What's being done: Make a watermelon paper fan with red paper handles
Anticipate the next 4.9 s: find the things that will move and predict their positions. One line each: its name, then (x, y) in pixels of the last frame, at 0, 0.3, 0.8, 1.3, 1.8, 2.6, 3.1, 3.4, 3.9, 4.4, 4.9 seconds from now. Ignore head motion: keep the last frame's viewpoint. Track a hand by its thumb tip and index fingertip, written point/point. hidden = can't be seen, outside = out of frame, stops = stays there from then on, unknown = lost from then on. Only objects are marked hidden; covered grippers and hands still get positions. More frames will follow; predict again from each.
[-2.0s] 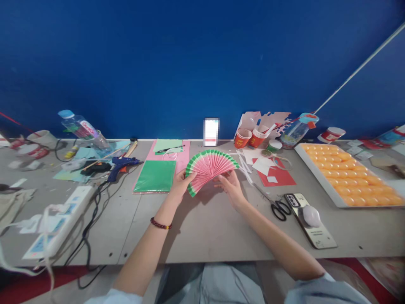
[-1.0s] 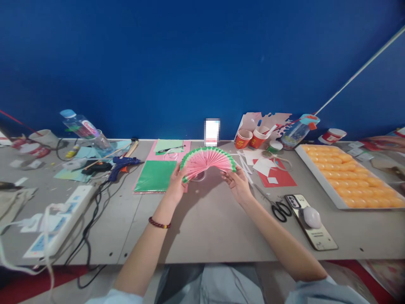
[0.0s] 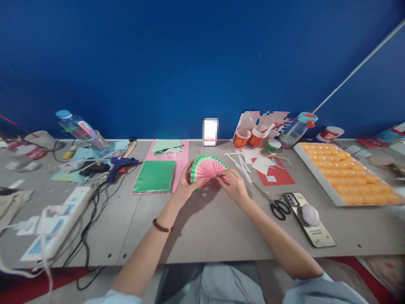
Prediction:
pink and green pleated paper fan: (208, 168) (207, 168) (211, 168) (215, 165) (209, 171) (205, 172) (201, 167) (200, 167) (199, 170) (213, 179) (214, 182)
left hand: (203, 179)/(195, 160) (204, 180)/(195, 163) (211, 186)/(206, 175) (213, 187)/(210, 176) (191, 169)/(199, 167) (198, 174)/(199, 170) (192, 170)/(189, 166) (190, 169)/(189, 167) (191, 170)/(184, 163) (208, 193)/(206, 193) (197, 202)/(197, 203)
right hand: (220, 177)/(218, 178) (217, 179)/(217, 180) (220, 177)/(219, 178) (222, 175)/(220, 176) (221, 180)/(214, 179) (230, 170)/(227, 169) (227, 172)/(224, 172) (226, 174)/(220, 173) (225, 179)/(216, 178) (236, 195)/(227, 195) (236, 203)/(227, 202)

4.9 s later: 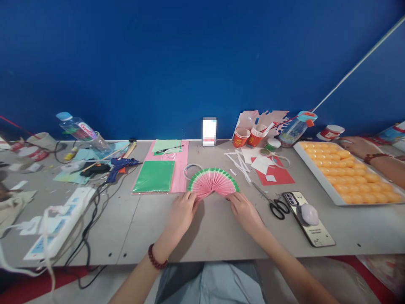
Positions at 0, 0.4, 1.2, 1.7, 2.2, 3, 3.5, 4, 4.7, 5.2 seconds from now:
pink and green pleated paper fan: (213, 182) (212, 185) (210, 186) (212, 188) (212, 193) (216, 193) (216, 192) (215, 196) (219, 200) (219, 203)
left hand: (196, 202)/(196, 203) (199, 208)/(201, 210) (190, 203)/(191, 206) (201, 214)/(203, 216) (203, 216)/(205, 219) (205, 218)/(207, 219) (201, 220)/(205, 223) (203, 221)/(206, 223) (204, 225)/(213, 219) (204, 227)/(213, 216)
right hand: (235, 202)/(226, 201) (229, 208)/(221, 206) (227, 210)/(221, 208) (224, 213)/(219, 212) (218, 215)/(213, 216) (236, 212)/(233, 207) (238, 215)/(235, 217) (224, 222)/(219, 224) (230, 226)/(220, 211) (221, 229)/(215, 222)

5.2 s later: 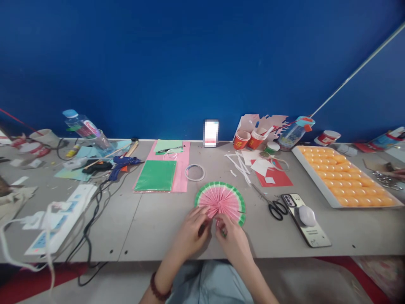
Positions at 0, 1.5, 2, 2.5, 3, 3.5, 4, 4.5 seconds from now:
pink and green pleated paper fan: (220, 203) (224, 209) (224, 212) (225, 212) (227, 219) (226, 217) stops
left hand: (205, 226)/(214, 215) (208, 226)/(210, 220) (207, 224)/(209, 223) (200, 210)/(202, 198) (199, 206)/(206, 194) (211, 195)/(206, 193) (213, 193)/(210, 191) (214, 194)/(210, 194)
right hand: (221, 228)/(216, 221) (210, 221)/(208, 221) (216, 210)/(213, 211) (223, 193)/(221, 186) (217, 197)/(219, 192) (224, 193)/(227, 188) (222, 190)/(220, 184) (219, 191)/(216, 186)

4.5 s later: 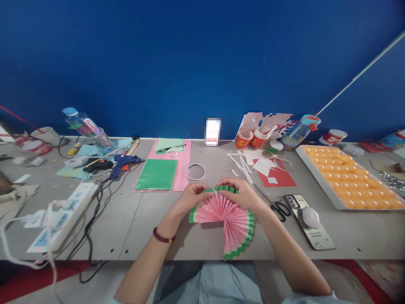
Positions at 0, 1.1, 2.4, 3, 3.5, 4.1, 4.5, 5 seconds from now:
pink and green pleated paper fan: (226, 218) (224, 219) (216, 198) (221, 193) (222, 191) (223, 192) (219, 188) (219, 188)
left hand: (215, 194)/(211, 194) (213, 194)/(208, 195) (206, 184)/(201, 189) (206, 187)/(202, 182) (206, 189)/(205, 188) (207, 191)/(210, 193) (205, 188)/(207, 189) (204, 187)/(205, 188)
right hand: (220, 191)/(217, 187) (216, 193)/(213, 190) (213, 190)/(211, 192) (217, 187)/(213, 189) (215, 190)/(213, 191) (214, 191)/(210, 194) (216, 188)/(213, 189) (220, 187)/(217, 189)

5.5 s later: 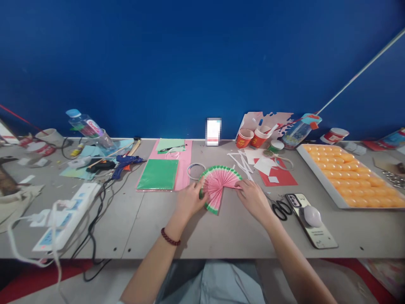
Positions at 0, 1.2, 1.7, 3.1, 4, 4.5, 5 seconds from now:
left hand: (206, 192)/(203, 178) (221, 209)/(218, 206) (218, 206)/(217, 206) (216, 204)/(215, 205) (212, 200)/(211, 203) stops
right hand: (240, 188)/(236, 188) (234, 201)/(231, 204) (229, 201)/(228, 204) (228, 206)/(223, 205) (232, 203)/(228, 206) (225, 204)/(221, 205) (223, 202)/(219, 202)

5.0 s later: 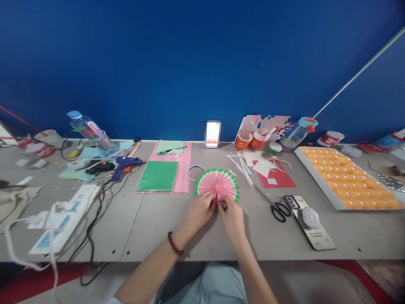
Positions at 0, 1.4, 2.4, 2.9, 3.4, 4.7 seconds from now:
right hand: (222, 204)/(218, 204) (219, 204)/(216, 201) (223, 215)/(219, 205) (224, 194)/(213, 184) (220, 197)/(212, 187) (237, 190)/(235, 189)

